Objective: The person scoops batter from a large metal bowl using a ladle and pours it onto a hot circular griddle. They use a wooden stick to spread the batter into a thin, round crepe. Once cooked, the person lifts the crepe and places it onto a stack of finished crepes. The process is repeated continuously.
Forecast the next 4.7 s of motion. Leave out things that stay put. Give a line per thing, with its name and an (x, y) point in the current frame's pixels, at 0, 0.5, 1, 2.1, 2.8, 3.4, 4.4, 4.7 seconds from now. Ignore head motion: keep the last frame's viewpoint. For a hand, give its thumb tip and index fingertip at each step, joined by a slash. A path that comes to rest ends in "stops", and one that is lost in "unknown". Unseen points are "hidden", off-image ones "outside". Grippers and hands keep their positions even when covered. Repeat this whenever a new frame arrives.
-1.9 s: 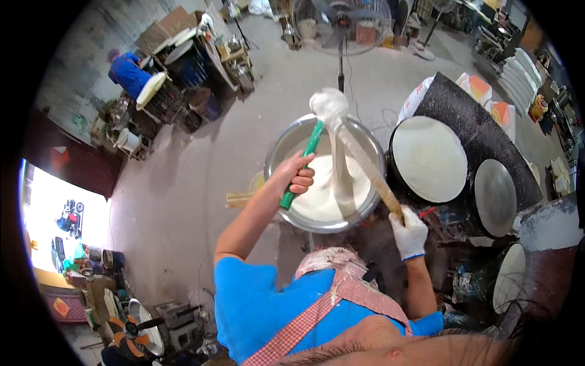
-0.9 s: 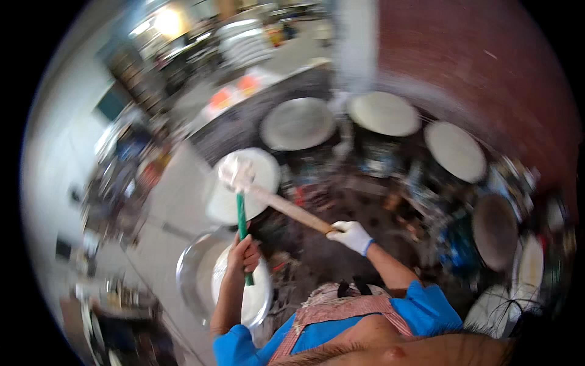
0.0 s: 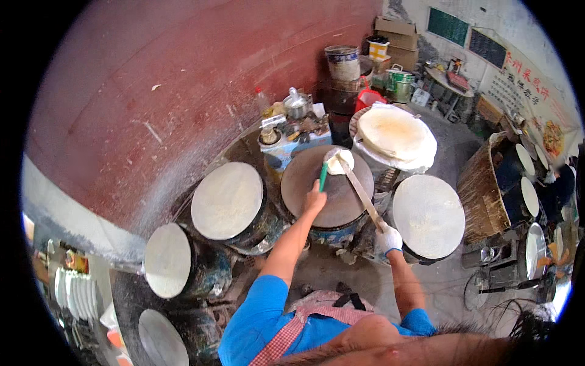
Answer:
green-handled metal ladle: (324, 176) (296, 157) (270, 240) (271, 256) (267, 269) (263, 272) (264, 292) (259, 292)
long wooden spreading stick: (362, 195) (352, 179) (324, 180) (327, 185) (317, 191) (328, 182) (326, 191) (346, 213)
left hand: (323, 194)/(317, 180) (298, 179)/(289, 162) (273, 261)/(265, 246) (279, 275)/(266, 267) (280, 286)/(273, 280) (276, 291)/(274, 287) (278, 309)/(278, 304) (274, 314)/(267, 306)
right hand: (379, 231)/(380, 224) (356, 209)/(358, 206) (339, 209)/(341, 206) (356, 205)/(355, 200) (351, 201)/(349, 197) (360, 186)/(356, 182) (368, 186)/(361, 181) (391, 207)/(390, 206)

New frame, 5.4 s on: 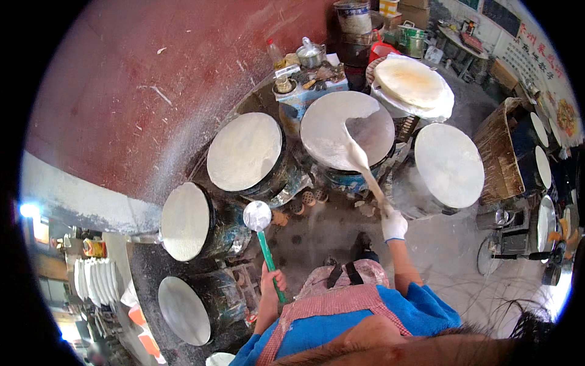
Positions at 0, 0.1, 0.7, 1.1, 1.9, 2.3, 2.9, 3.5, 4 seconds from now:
green-handled metal ladle: (266, 250) (265, 250) (276, 238) (284, 231) (287, 234) (281, 234) (291, 192) (332, 161) (307, 204)
long wooden spreading stick: (367, 174) (368, 164) (361, 173) (371, 173) (363, 130) (357, 141) (390, 134) (369, 162) (391, 175)
left hand: (275, 273)/(266, 257) (276, 272)/(268, 256) (287, 259)/(281, 244) (297, 254)/(289, 240) (299, 252)/(292, 243) (290, 250)/(286, 240) (299, 207)/(297, 200) (336, 172)/(339, 170) (306, 224)/(315, 214)
right hand: (379, 211)/(383, 209) (377, 204)/(380, 202) (376, 199)/(379, 194) (388, 203)/(389, 197) (376, 161)/(378, 158) (374, 177)/(375, 174) (403, 168)/(406, 169) (388, 199)/(393, 190) (401, 195)/(405, 196)

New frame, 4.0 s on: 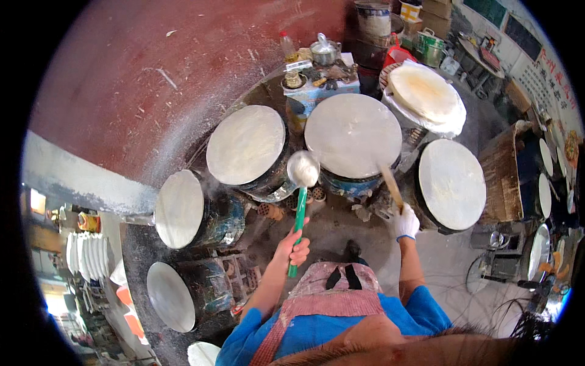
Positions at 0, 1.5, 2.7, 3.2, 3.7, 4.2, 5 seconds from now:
green-handled metal ladle: (301, 210) (301, 298) outside hidden outside outside (166, 306)
long wooden spreading stick: (390, 185) (340, 188) outside outside outside outside (167, 273)
left hand: (297, 231)/(308, 221) (310, 307)/(310, 300) outside unknown
right hand: (398, 207)/(403, 208) (379, 204)/(385, 201) (296, 359)/(290, 354) outside outside (270, 358)/(268, 350) (196, 257)/(188, 252)

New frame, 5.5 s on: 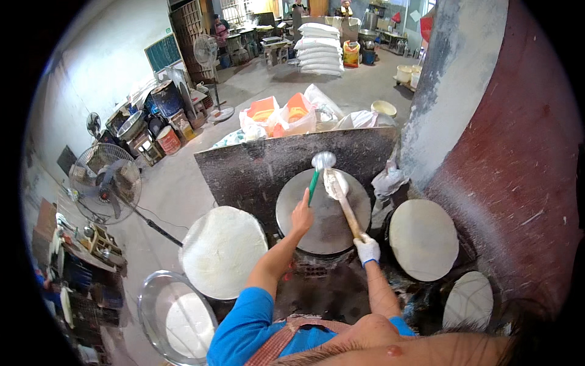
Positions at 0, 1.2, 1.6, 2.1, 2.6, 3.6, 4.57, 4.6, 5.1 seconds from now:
green-handled metal ladle: (314, 179) (267, 266) (267, 268) (267, 272) (274, 286) (273, 308) (251, 320) (250, 320) (240, 310)
long wooden spreading stick: (346, 207) (352, 198) (336, 194) (316, 215) (319, 220) (325, 228) (315, 249) (324, 255) (347, 245)
left hand: (308, 209)/(306, 188) (267, 297)/(260, 279) (271, 298)/(262, 280) (272, 301)/(262, 284) (280, 313)/(270, 297) (283, 334)/(272, 321) (252, 342)/(247, 325) (250, 343)/(246, 325) (248, 338)/(240, 319)
right hand: (359, 241)/(363, 235) (358, 231)/(359, 229) (355, 220)/(354, 218) (348, 231)/(344, 228) (357, 225)/(353, 222) (370, 220)/(362, 216) (330, 292)/(336, 287) (337, 295)/(342, 290) (355, 280)/(360, 276)

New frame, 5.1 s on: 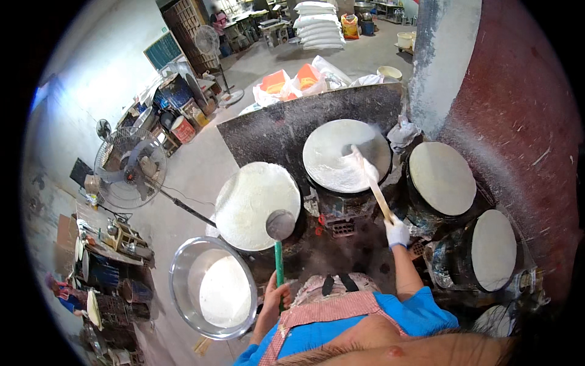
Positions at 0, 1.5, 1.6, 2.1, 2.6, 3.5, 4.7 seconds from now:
green-handled metal ladle: (279, 256) (306, 244) (305, 244) (291, 245) (308, 201) (333, 214) (233, 304)
long wooden spreading stick: (374, 186) (366, 167) (363, 173) (386, 150) (370, 165) (355, 174) (234, 152)
left hand: (288, 285)/(279, 268) (315, 268)/(309, 254) (312, 269)/(307, 256) (300, 266)/(295, 253) (317, 214)/(312, 208) (334, 229)/(340, 221) (245, 316)/(243, 308)
right hand: (385, 219)/(390, 216) (373, 184)/(375, 181) (377, 187)/(378, 184) (394, 184)/(395, 182) (394, 192)/(397, 192) (391, 217)/(396, 204) (268, 162)/(271, 157)

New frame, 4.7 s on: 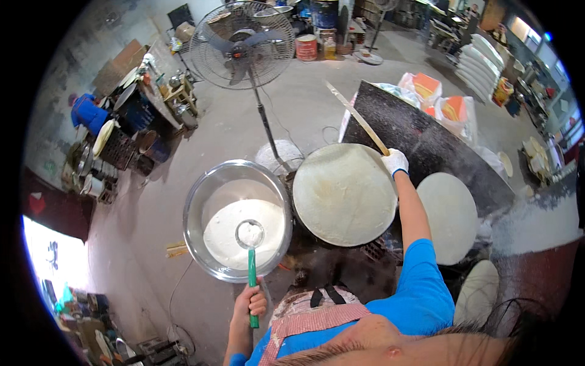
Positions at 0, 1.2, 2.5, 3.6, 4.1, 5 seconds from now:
green-handled metal ladle: (251, 267) (233, 263) outside outside (320, 360) (222, 250)
long wooden spreading stick: (360, 120) (300, 105) hidden outside (407, 337) (275, 262)
thin round crepe: (345, 194) (322, 206) hidden outside hidden hidden
left hand: (255, 287)/(259, 278) (230, 282)/(237, 274) outside outside outside/(317, 364) (223, 256)/(225, 254)
right hand: (383, 158)/(388, 155) (378, 177)/(388, 173) unknown

